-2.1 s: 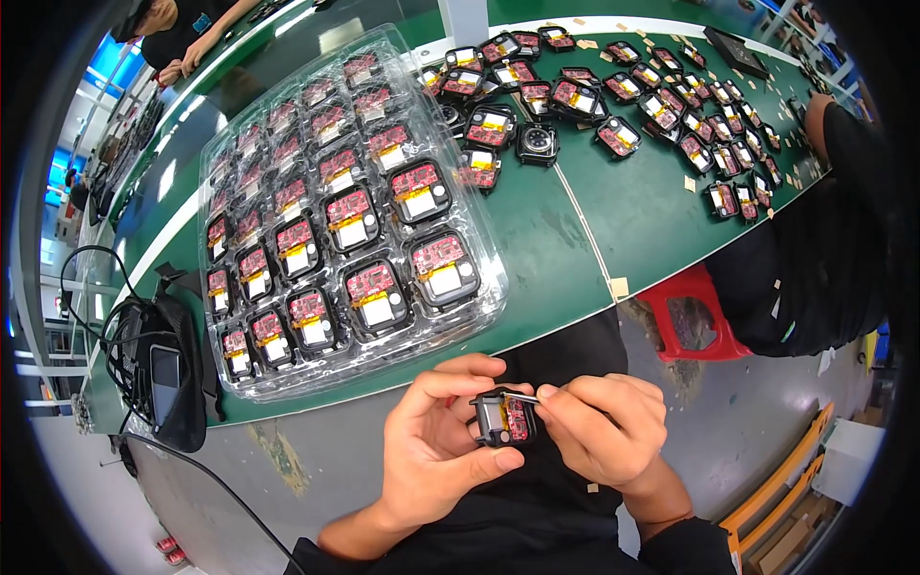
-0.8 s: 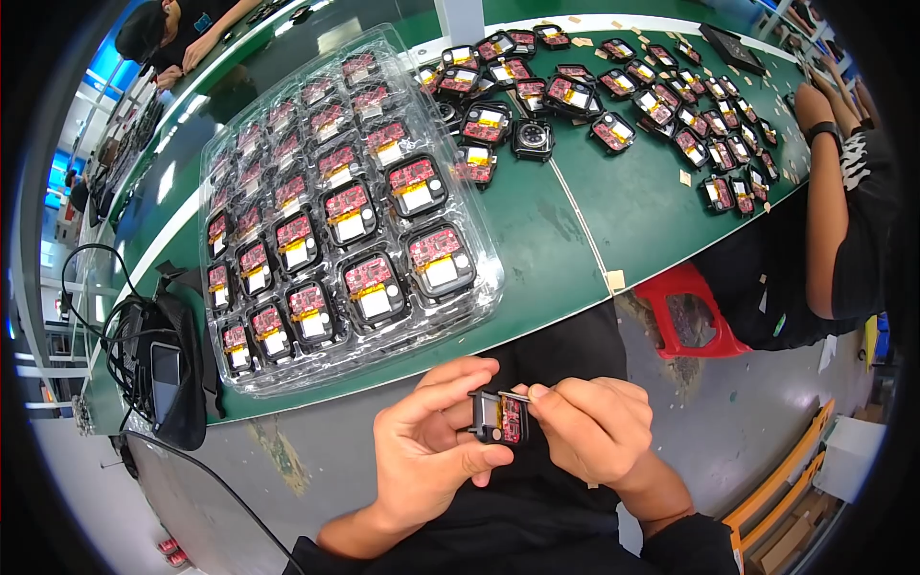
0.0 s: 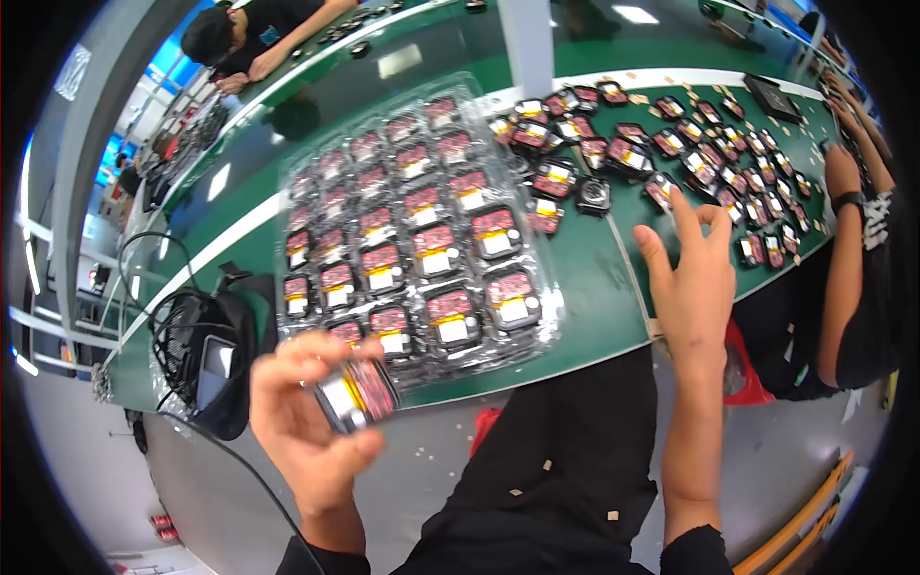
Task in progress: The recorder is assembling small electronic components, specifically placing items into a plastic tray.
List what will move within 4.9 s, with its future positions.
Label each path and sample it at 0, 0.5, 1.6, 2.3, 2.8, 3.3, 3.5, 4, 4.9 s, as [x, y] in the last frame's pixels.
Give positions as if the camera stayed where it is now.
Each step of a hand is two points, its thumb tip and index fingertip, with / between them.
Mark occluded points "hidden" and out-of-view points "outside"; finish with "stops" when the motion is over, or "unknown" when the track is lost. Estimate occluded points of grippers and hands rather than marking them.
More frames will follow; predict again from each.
metal tweezers: [676, 218] [656, 225] [647, 237] [655, 419] [604, 412] [587, 401] [593, 405] [588, 405] [576, 410]
black watch case with red circuit board: [355, 394] [322, 253] [317, 243] [331, 230] stops
black watch case with red circuit board: [661, 191] [650, 206] [642, 220] [607, 379] [565, 410] [567, 409] [573, 409] [571, 412] [562, 420]
left hand: [384, 439]/[309, 366] [331, 253]/[322, 250] [326, 247]/[320, 239] [545, 472]/[521, 350] [547, 480]/[550, 371] [558, 475]/[550, 383] [563, 474]/[559, 385] [567, 472]/[558, 388] [554, 476]/[550, 389]
right hand: [645, 232]/[675, 198] [639, 239]/[658, 219] [638, 243]/[651, 230] [587, 428]/[633, 364] [584, 426]/[606, 388] [606, 408]/[606, 391] [604, 413]/[610, 394] [592, 417]/[607, 398] [598, 417]/[594, 403]

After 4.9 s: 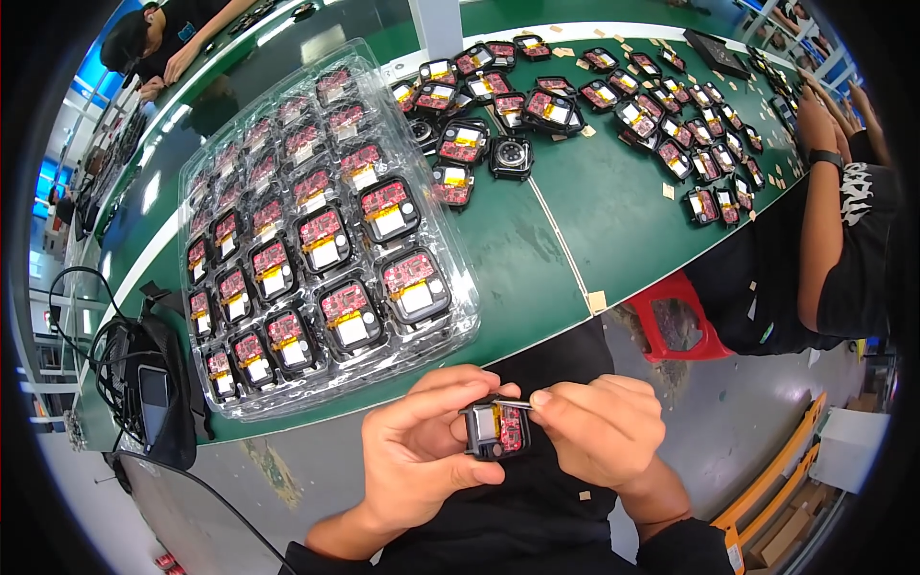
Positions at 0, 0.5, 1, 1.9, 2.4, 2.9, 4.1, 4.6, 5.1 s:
metal tweezers: [519, 404] [529, 202] [523, 221] [590, 398] [543, 393] [534, 395] stops
black watch case with red circuit board: [497, 428] [287, 374] [261, 208] stops
black watch case with red circuit board: [509, 155] [509, 155] [533, 203] [553, 434] [509, 406] stops
left hand: [502, 482]/[481, 389] [346, 412]/[245, 348] [277, 233]/[268, 227] [530, 454]/[530, 354] [513, 462]/[491, 363] [517, 461]/[493, 368] [518, 447]/[491, 363] [514, 450]/[490, 369] [516, 453]/[495, 370]
right hand: [547, 407]/[537, 397] [521, 206]/[536, 156] [511, 228]/[538, 200] [536, 414]/[525, 397] [541, 406]/[559, 377] [539, 401]/[550, 381] [538, 396]/[550, 383] [548, 398]/[560, 384] [539, 400]/[550, 386]

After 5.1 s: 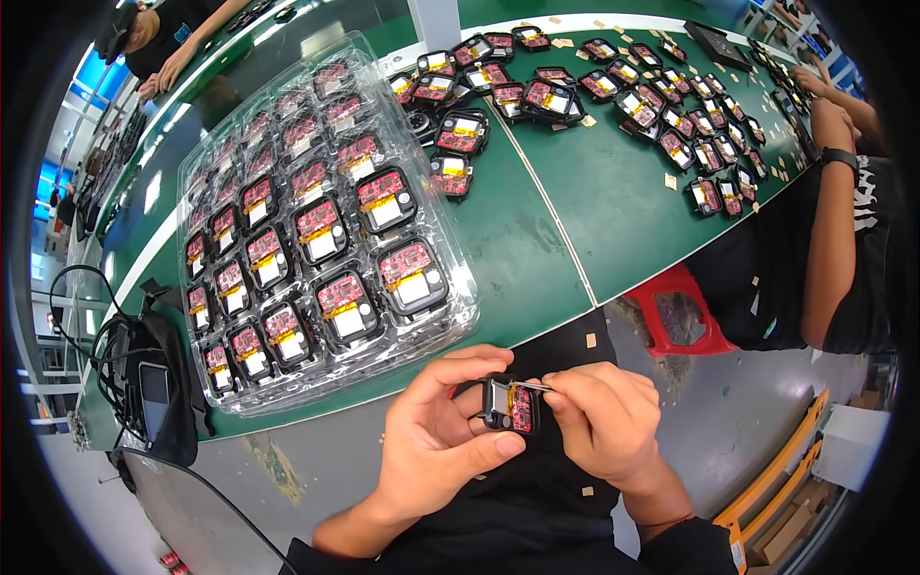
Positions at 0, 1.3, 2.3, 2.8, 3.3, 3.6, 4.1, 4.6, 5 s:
metal tweezers: [535, 385] [521, 232] [501, 257] [503, 254] [574, 306] [627, 438] [554, 403] [534, 403] [539, 405]
black watch case with red circuit board: [510, 405] [359, 422] [312, 168] stops
black watch case with red circuit board: [450, 175] [450, 175] [494, 223] [495, 226] [552, 244] [551, 388] [483, 407] [502, 415] [507, 418]
left hand: [517, 447]/[495, 362] [413, 473]/[298, 371] [348, 228]/[310, 181] [327, 255]/[311, 181] [482, 432]/[465, 394] [491, 438]/[528, 361] [489, 461]/[487, 369] [516, 473]/[500, 380] [520, 470]/[505, 384]
right hand: [540, 393]/[552, 378] [517, 253]/[527, 211] [493, 255]/[512, 221] [494, 256]/[513, 222] [532, 273]/[571, 237] [532, 437]/[588, 384] [528, 427]/[555, 387] [538, 407]/[552, 393] [543, 411]/[558, 399]

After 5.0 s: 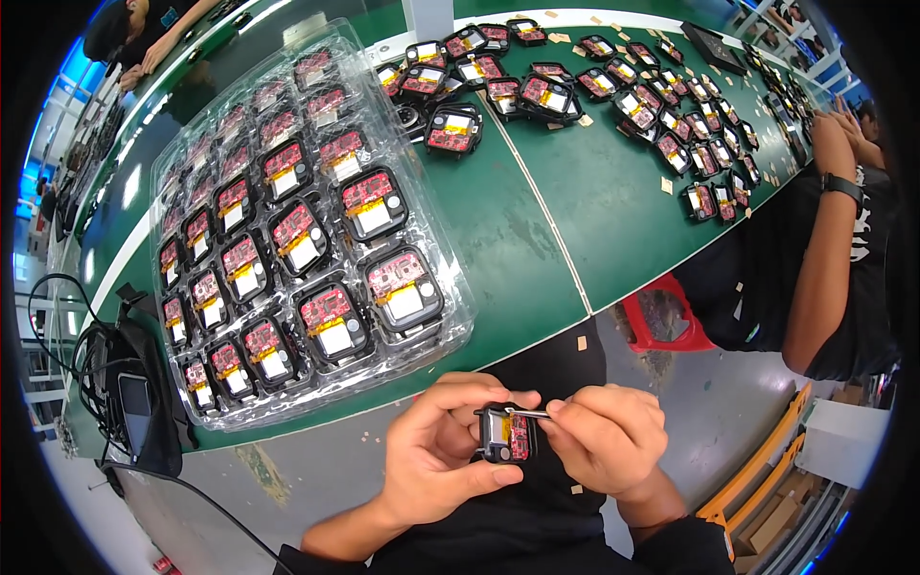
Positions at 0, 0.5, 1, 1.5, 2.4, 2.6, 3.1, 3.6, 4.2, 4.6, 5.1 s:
metal tweezers: [533, 414] [535, 409] [571, 317] [491, 220] [495, 237] stops
black watch case with red circuit board: [506, 434] [510, 431] [450, 489] [312, 147] [350, 126] [341, 132] stops
black watch case with red circuit board: [453, 129] [453, 129] [453, 129] [486, 181] [492, 204] [493, 208] [490, 207] [494, 207] stops
left hand: [517, 482]/[500, 396] [520, 475]/[506, 391] [475, 522]/[426, 432] [346, 165]/[302, 136] [367, 190]/[349, 144] [360, 192]/[343, 143] [360, 195]/[344, 156] [334, 215]/[313, 129] [315, 208]/[316, 105] [303, 230]/[302, 163] [298, 228]/[302, 167]
right hand: [537, 419]/[553, 409] [540, 414]/[554, 403] [545, 323]/[562, 294] [490, 223]/[509, 194] [492, 243]/[510, 212] [494, 243]/[512, 220] [492, 244]/[510, 211] [493, 242]/[511, 202] [496, 248]/[514, 201] [504, 248]/[517, 206] [495, 247]/[514, 203]

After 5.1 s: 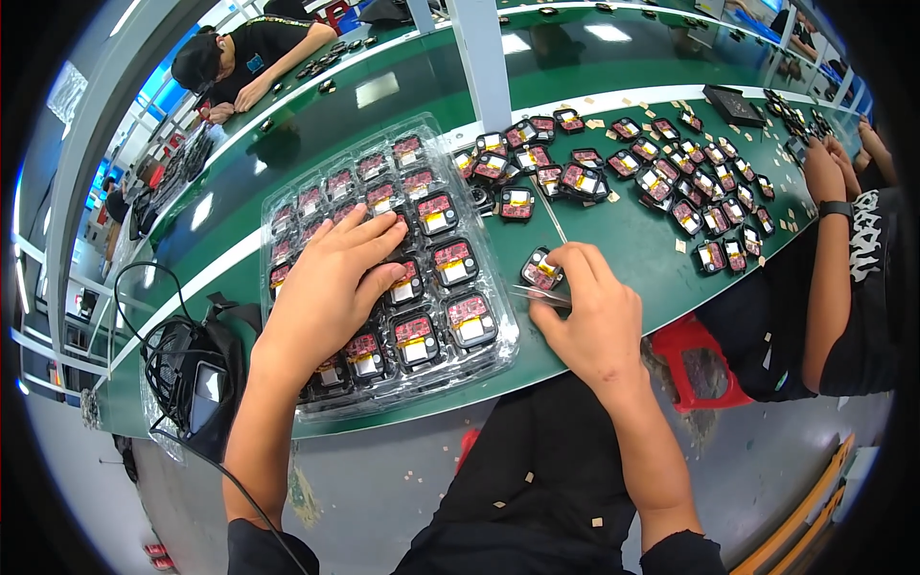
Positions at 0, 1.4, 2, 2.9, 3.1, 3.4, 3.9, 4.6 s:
metal tweezers: [540, 295] [597, 487] [556, 430] [567, 432] [566, 434] [565, 431] [552, 427] [528, 230]
black watch case with red circuit board: [542, 270] [545, 445] [535, 439] [541, 441] [542, 446] [543, 442] [536, 436] [273, 273]
left hand: [394, 271]/[399, 226] [537, 476]/[564, 407] [524, 464]/[535, 399] [536, 467]/[542, 399] [538, 472]/[544, 402] [538, 468]/[541, 398] [536, 464]/[532, 392] [280, 287]/[258, 284]
right hand: [541, 298]/[555, 263] [542, 482]/[582, 407] [576, 438]/[577, 426] [569, 436]/[581, 425] [571, 438]/[583, 427] [571, 434]/[579, 425] [563, 433]/[572, 423] [526, 258]/[540, 223]

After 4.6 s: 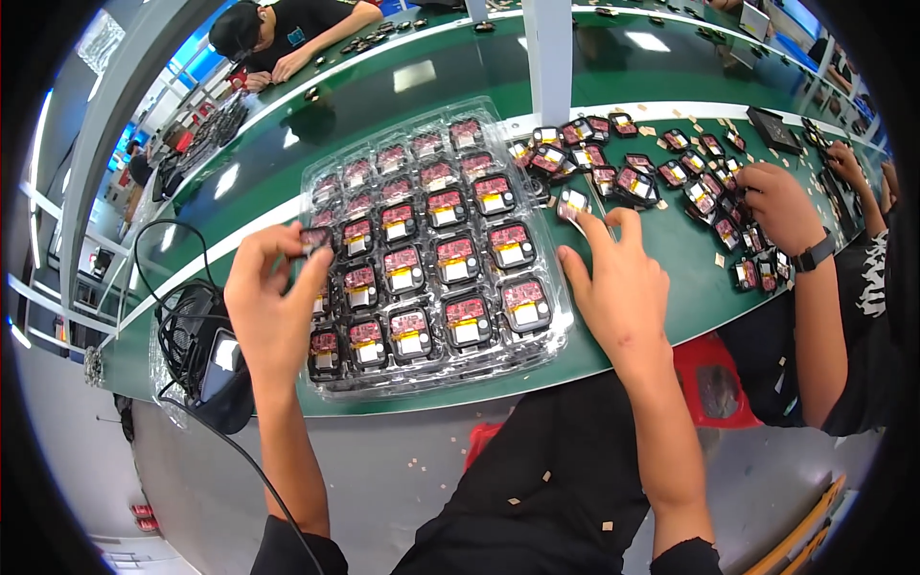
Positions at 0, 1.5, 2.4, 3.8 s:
metal tweezers: [578, 226] [629, 298] hidden [564, 419]
black watch case with red circuit board: [315, 240] [323, 211] stops
black watch case with red circuit board: [574, 206] [605, 301] [614, 335] [553, 420]
left hand: [320, 256]/[297, 250] [325, 242]/[325, 212] [303, 240]/[304, 203] [521, 459]/[529, 392]
right hand: [573, 253]/[590, 220] [589, 317]/[625, 268] [590, 359]/[635, 317] [589, 431]/[587, 415]

